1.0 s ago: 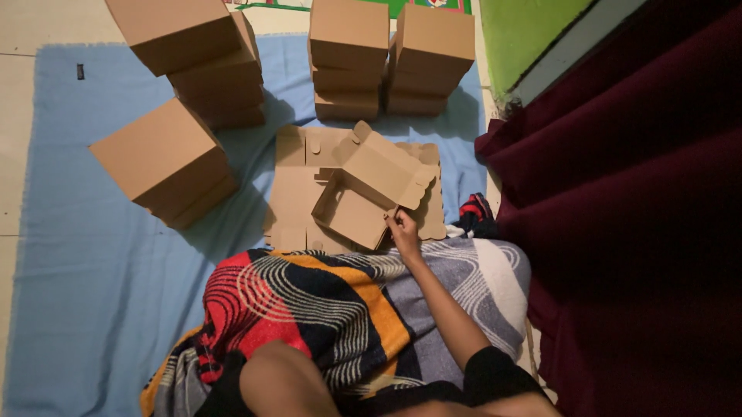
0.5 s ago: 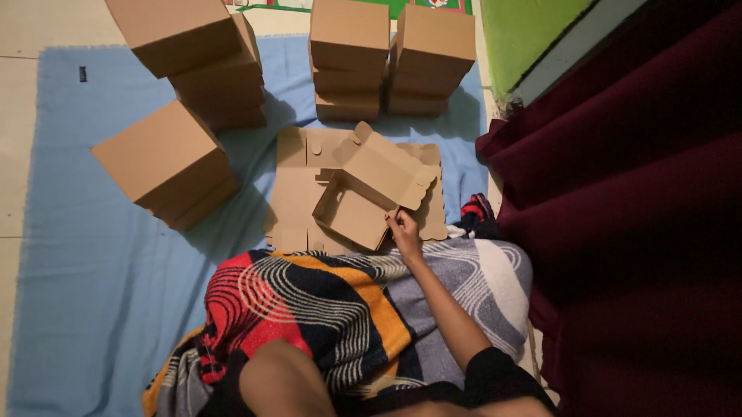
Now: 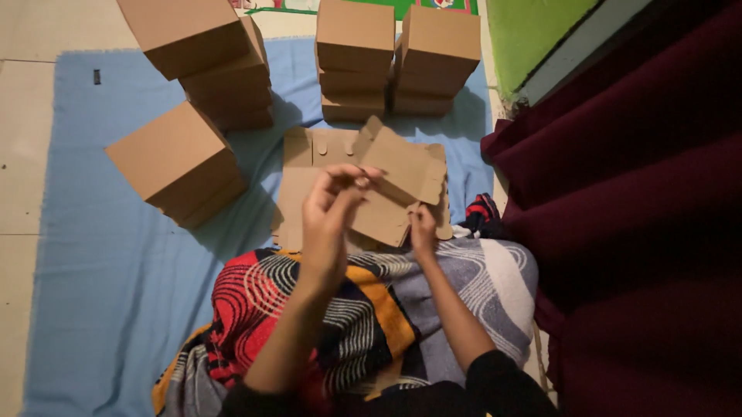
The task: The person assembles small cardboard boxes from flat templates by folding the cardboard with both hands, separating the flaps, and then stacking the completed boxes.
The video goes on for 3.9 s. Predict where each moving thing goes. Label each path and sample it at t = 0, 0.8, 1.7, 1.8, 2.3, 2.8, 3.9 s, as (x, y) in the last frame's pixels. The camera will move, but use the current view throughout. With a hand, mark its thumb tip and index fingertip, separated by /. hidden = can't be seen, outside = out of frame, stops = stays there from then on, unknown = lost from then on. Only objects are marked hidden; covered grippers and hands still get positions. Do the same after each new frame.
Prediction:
partly folded brown cardboard box with open lid: (388, 188) (396, 196) (438, 214) (438, 214) (429, 212) (408, 199) (405, 198)
left hand: (364, 192)/(361, 179) (366, 214)/(349, 193) (387, 244)/(389, 211) (386, 243)/(390, 211) (390, 238)/(397, 209) (370, 224)/(370, 208) (360, 214)/(360, 213)
right hand: (412, 217)/(412, 220) (427, 222)/(431, 223) (392, 228)/(410, 204) (391, 227)/(406, 204) (412, 214)/(424, 214) (384, 211)/(387, 201) (377, 216)/(373, 210)

